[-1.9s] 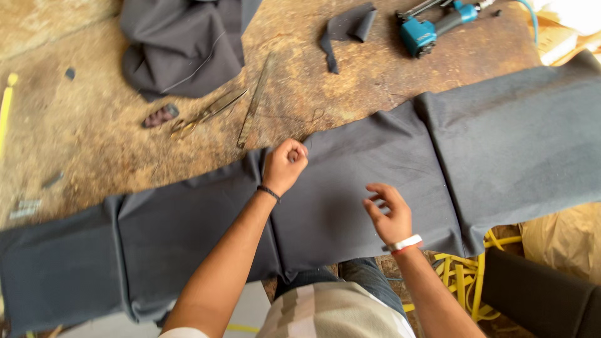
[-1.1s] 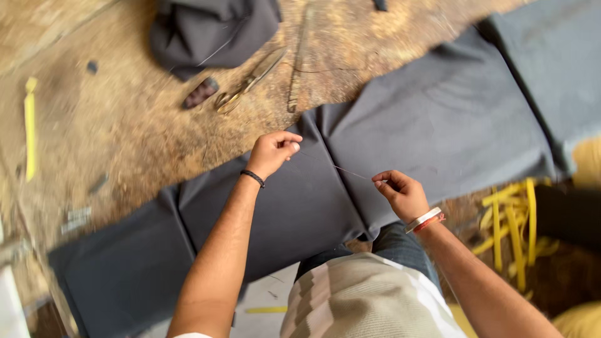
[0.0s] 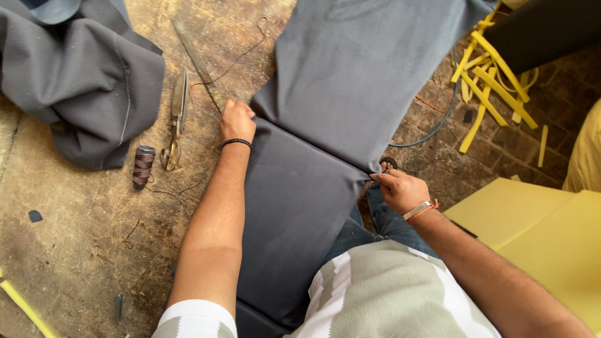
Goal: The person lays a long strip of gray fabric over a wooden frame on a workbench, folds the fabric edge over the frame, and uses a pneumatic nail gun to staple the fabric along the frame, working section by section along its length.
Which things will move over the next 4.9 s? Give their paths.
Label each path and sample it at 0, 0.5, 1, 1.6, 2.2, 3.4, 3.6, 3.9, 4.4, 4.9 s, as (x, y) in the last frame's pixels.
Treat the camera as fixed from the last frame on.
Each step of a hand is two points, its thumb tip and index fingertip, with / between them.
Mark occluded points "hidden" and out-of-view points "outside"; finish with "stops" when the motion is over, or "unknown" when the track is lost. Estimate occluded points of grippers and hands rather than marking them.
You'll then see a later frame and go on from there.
thin dark thread: (313, 146) (319, 144) (309, 130) (302, 128) (303, 123) hidden hidden hidden hidden hidden
thin dark thread: hidden hidden hidden hidden (264, 129) (231, 271) (241, 268) (246, 267) (254, 276) (257, 277)
left hand: (250, 112)/(249, 112) (254, 114)/(256, 114) (242, 86)/(239, 85) (246, 56)/(243, 61) (305, 146)/(301, 145) (196, 240)/(193, 239) (207, 232)/(205, 231) (208, 232)/(205, 229) (199, 233)/(197, 235) (187, 230)/(183, 233)
right hand: (382, 182)/(374, 176) (389, 182)/(381, 175) (345, 136)/(343, 104) (316, 152)/(317, 97) (321, 133)/(313, 86) (278, 295)/(271, 287) (290, 292)/(282, 283) (300, 295)/(293, 286) (316, 308)/(311, 300) (330, 311)/(325, 301)

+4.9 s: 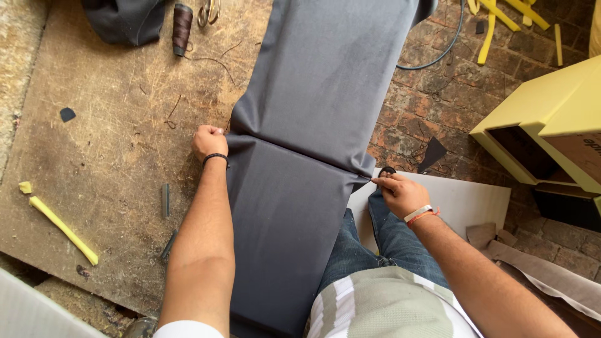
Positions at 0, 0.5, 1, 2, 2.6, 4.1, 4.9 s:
thin dark thread: (300, 155) (319, 154) hidden hidden hidden hidden hidden
left hand: (220, 122)/(216, 126) (294, 146)/(287, 134) (346, 129)/(343, 121) outside outside outside outside
right hand: (383, 188)/(375, 182) (417, 163)/(414, 157) (484, 119)/(480, 114) outside outside outside outside

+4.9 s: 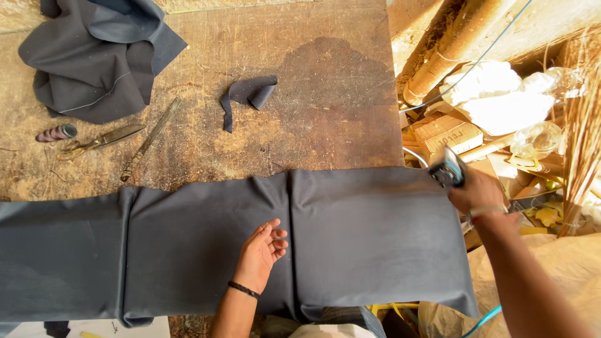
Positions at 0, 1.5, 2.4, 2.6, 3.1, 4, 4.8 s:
long wooden panel covered in gray fabric: (169, 253) (169, 253) (169, 253) (174, 255) (146, 276) (153, 258) (152, 294)
blue pneumatic staple gun: (451, 172) outside outside outside outside (259, 285) (198, 330)
left hand: (268, 226)/(278, 224) (72, 282)/(78, 272) (55, 303)/(67, 283) (60, 301)/(70, 284) (9, 331)/(27, 304) (47, 302)/(86, 258) (59, 321)/(87, 298)
right hand: (451, 188)/(458, 175) outside outside outside outside (223, 283)/(233, 264) outside

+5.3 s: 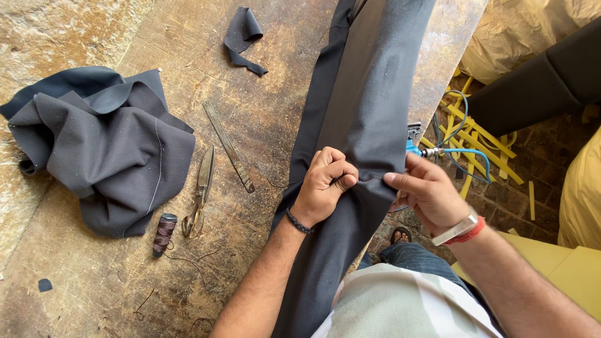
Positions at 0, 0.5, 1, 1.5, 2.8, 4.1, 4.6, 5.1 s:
long wooden panel covered in gray fabric: (366, 178) (367, 182) (372, 182) (370, 181) (347, 181) (269, 156) (269, 153) (268, 164)
blue pneumatic staple gun: (414, 142) (414, 142) (414, 142) (414, 142) (414, 142) (360, 132) (332, 142) (308, 158)
left hand: (361, 179)/(355, 177) (365, 178)/(361, 182) (375, 184)/(370, 185) (377, 185)/(374, 187) (358, 226)/(326, 162) (266, 153)/(237, 134) (267, 152)/(227, 143) (243, 160)/(235, 153)
right hand: (388, 174)/(390, 169) (392, 198)/(386, 181) (396, 203)/(398, 205) (382, 184)/(374, 180) (371, 190)/(366, 186) (334, 160)/(336, 147) (336, 161)/(337, 156) (306, 177)/(308, 169)

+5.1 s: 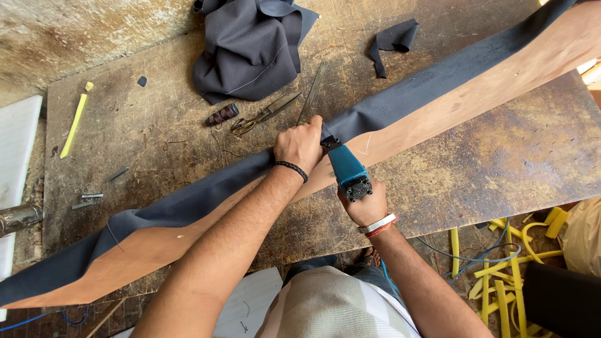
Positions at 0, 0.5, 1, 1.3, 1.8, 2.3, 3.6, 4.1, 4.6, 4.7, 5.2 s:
long wooden panel covered in gray fabric: (324, 153) (328, 156) (384, 153) (420, 150) (392, 181) (454, 182) (475, 183) (485, 181) (480, 189) (477, 187) (474, 189)
blue pneumatic staple gun: (348, 172) (349, 178) (449, 203) (522, 187) outside stops
left hand: (312, 135)/(311, 126) (319, 143)/(315, 127) (384, 171)/(380, 129) (407, 168)/(420, 130) (338, 220)/(354, 177) (408, 197)/(417, 176) (556, 173)/(551, 169) (533, 167)/(549, 152) (553, 173)/(551, 168) (554, 176)/(553, 166) (558, 181)/(548, 176)
right hand: (339, 187)/(346, 183) (341, 192)/(350, 188) (428, 217)/(450, 196) (470, 196)/(487, 168) (552, 179)/(553, 167) (583, 192)/(584, 195) (572, 189)/(556, 186) (565, 187)/(567, 185) (576, 196)/(578, 202) (570, 209)/(575, 212) (544, 191)/(524, 199)

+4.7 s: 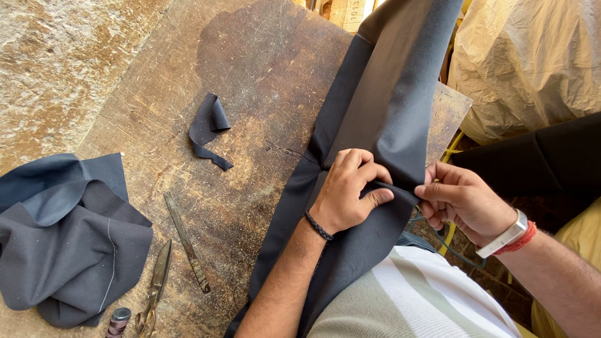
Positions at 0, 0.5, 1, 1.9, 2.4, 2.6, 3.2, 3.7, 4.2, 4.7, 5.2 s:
long wooden panel covered in gray fabric: (352, 230) (352, 231) (356, 216) (290, 203) (281, 215) (278, 224) (272, 230) (271, 238) (260, 274) (236, 325) outside
blue pneumatic staple gun: (413, 193) (413, 193) (413, 193) (413, 193) (378, 170) (371, 160) (338, 159) (348, 145) (376, 158) stops
left hand: (391, 192)/(385, 182) (398, 186)/(389, 187) (367, 184)/(365, 176) (310, 153)/(281, 127) (301, 146)/(273, 123) (297, 147)/(266, 137) (271, 150)/(263, 144) (305, 158)/(272, 148) (298, 189)/(266, 168) (266, 249)/(238, 227) (236, 302)/(229, 300)
right hand: (423, 188)/(428, 187) (397, 188)/(391, 195) (413, 198)/(423, 217) (307, 154)/(306, 163) (366, 184)/(365, 156) (358, 178)/(356, 162) (331, 176)/(334, 168) (350, 160)/(353, 140) (365, 124)/(347, 102) (298, 190)/(297, 192) (282, 231)/(271, 229)

